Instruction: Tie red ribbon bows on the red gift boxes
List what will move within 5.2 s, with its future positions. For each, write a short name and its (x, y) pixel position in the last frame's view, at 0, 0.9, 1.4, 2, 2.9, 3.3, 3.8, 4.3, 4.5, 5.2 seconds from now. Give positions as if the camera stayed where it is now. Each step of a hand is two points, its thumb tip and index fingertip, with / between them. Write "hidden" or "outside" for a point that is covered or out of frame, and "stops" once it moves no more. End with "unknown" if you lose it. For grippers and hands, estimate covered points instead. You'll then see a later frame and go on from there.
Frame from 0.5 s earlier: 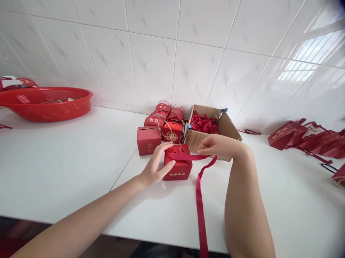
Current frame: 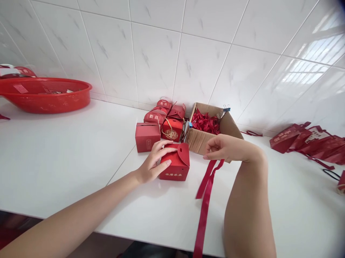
red gift box with rounded flaps: (175, 163) (173, 169) (173, 169) (173, 169) (172, 170) (173, 170) (169, 169) (176, 172) stops
long red satin ribbon: (216, 170) (208, 146) (209, 147) (206, 147) (207, 151) (211, 163) (207, 170) (196, 154) (199, 153) (197, 165)
left hand: (170, 160)/(177, 152) (169, 165)/(181, 152) (168, 165)/(181, 152) (168, 166)/(181, 152) (167, 164)/(180, 153) (174, 156)/(180, 157) (184, 142)/(180, 147) (181, 141)/(170, 146) (177, 165)/(165, 160) (160, 149)/(157, 144)
right hand: (205, 159)/(213, 160) (214, 111)/(215, 118) (224, 105)/(224, 114) (216, 108)/(216, 116) (201, 133)/(207, 139) (198, 154)/(221, 152) (198, 161)/(198, 151) (220, 112)/(218, 124) (254, 98)/(246, 113) (176, 150)/(189, 148)

